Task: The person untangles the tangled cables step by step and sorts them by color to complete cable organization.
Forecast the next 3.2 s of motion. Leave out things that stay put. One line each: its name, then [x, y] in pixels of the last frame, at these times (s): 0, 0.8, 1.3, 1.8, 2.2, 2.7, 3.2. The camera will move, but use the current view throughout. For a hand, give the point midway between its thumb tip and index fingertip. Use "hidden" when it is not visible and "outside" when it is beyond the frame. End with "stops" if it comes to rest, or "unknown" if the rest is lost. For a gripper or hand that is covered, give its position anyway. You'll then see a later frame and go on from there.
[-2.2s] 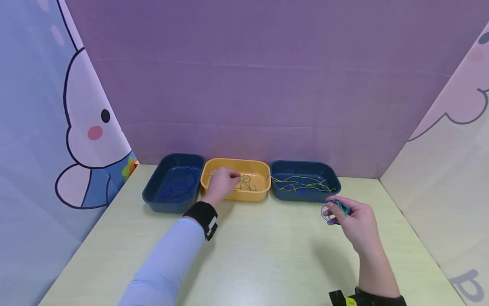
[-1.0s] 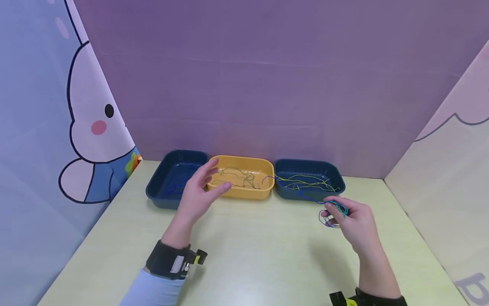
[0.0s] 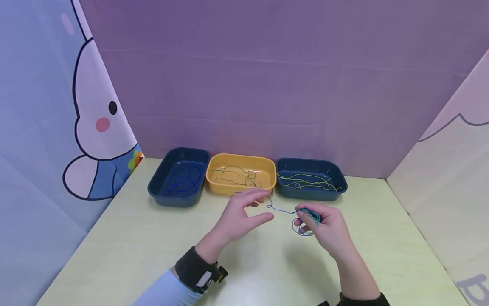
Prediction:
tangled bundle of blue and green cables: [307, 220] [303, 222] [303, 221] [306, 221] [310, 220] [318, 216] [320, 215]
thin blue cable: [278, 210] [276, 213] [271, 209] [258, 201] [244, 189] [229, 181] [226, 177]
thin green cable: hidden hidden hidden hidden [292, 215] [300, 209] [301, 208]
left hand: [269, 202] [266, 208] [261, 203] [252, 196] [239, 187] [226, 179] [222, 174]
right hand: [291, 208] [287, 210] [287, 209] [290, 210] [295, 209] [303, 204] [304, 203]

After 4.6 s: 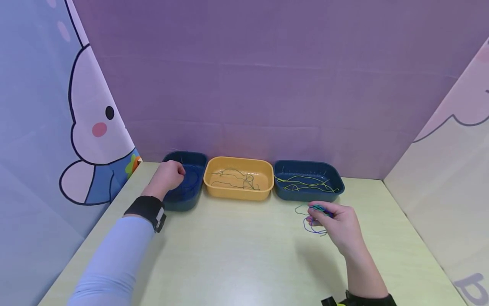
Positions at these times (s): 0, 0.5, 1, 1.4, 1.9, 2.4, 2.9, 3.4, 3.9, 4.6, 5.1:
tangled bundle of blue and green cables: [318, 216] [317, 216] [318, 216] [318, 216] [317, 216] [306, 220] [302, 222] [302, 222] [304, 221] [322, 216] [321, 217]
thin green cable: [300, 209] [299, 210] [299, 209] [301, 210] [299, 210] [289, 212] [284, 214] [279, 210] [277, 209] [236, 174] [239, 176]
left hand: [185, 174] [188, 168] [212, 160] [228, 175] [237, 181] [269, 203] [275, 214] [267, 208] [260, 205] [217, 175] [221, 177]
right hand: [303, 205] [302, 205] [303, 204] [303, 205] [302, 204] [292, 207] [286, 210] [288, 211] [291, 209] [307, 202] [305, 203]

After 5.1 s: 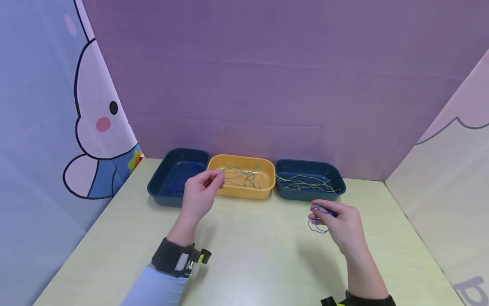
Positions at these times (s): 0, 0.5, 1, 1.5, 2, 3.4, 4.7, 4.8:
tangled bundle of blue and green cables: [322, 216] [322, 216] [320, 216] [320, 216] [320, 217] [319, 217] [298, 220] [297, 220]
thin blue cable: [318, 225] [318, 225] [316, 226] [316, 225] [316, 225] [315, 226] [292, 227] [291, 227]
left hand: [223, 174] [230, 170] [236, 163] [239, 164] [236, 165] [234, 174] [279, 222] [280, 223]
right hand: [306, 202] [307, 202] [306, 203] [306, 203] [306, 203] [305, 202] [286, 203] [285, 204]

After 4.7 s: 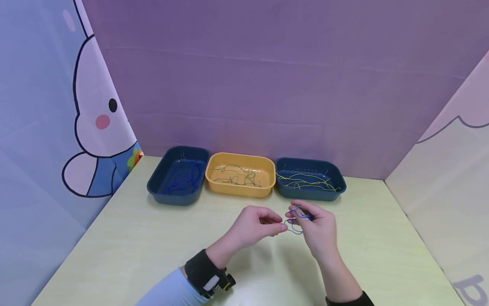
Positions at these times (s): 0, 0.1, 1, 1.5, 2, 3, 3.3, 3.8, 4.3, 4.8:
tangled bundle of blue and green cables: [299, 218] [297, 218] [304, 211] [311, 208] [323, 205] stops
thin blue cable: [293, 226] [291, 226] [283, 217] [271, 204] [243, 175] [228, 167] [204, 165] [189, 172] [188, 176] [191, 178]
left hand: [280, 220] [281, 222] [265, 208] [247, 194] [225, 180] [212, 170] [194, 164] [178, 166] [181, 168] [193, 161]
right hand: [287, 202] [286, 203] [288, 202] [299, 198] [309, 194] [309, 195] stops

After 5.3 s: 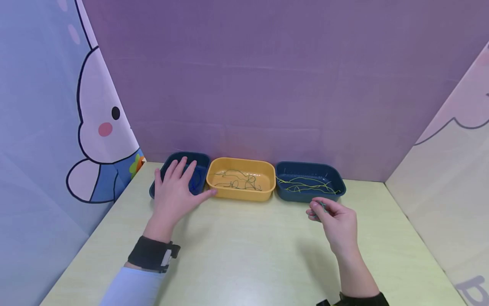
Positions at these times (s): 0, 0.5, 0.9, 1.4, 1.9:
tangled bundle of blue and green cables: [320, 208] [319, 209] [309, 202] [279, 178] [259, 178]
left hand: [205, 175] [198, 184] stops
right hand: [306, 198] [304, 199] [294, 192] [272, 174] [256, 172]

